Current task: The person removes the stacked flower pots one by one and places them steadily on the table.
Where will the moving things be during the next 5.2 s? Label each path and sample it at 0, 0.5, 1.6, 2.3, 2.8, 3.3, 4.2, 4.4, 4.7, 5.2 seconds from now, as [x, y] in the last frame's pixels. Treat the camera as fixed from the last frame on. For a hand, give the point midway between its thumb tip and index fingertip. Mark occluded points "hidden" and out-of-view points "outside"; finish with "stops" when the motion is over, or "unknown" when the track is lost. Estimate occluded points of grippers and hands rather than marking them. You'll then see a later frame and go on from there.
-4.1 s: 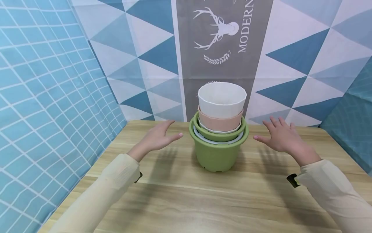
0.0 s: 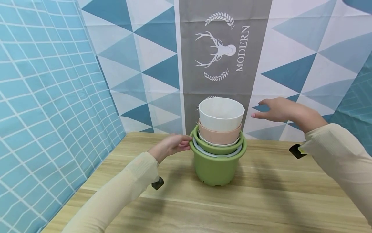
right hand: [253, 110] [252, 105] [246, 103] [236, 101] [236, 101] [237, 105] [233, 110] stops

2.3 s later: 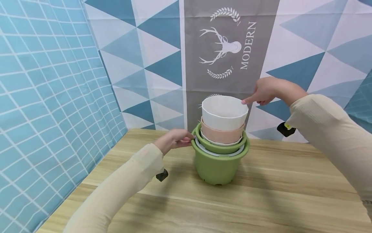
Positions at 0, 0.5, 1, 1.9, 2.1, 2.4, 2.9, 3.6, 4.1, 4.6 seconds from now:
right hand: [240, 99] [240, 100] [241, 104] [237, 109] stops

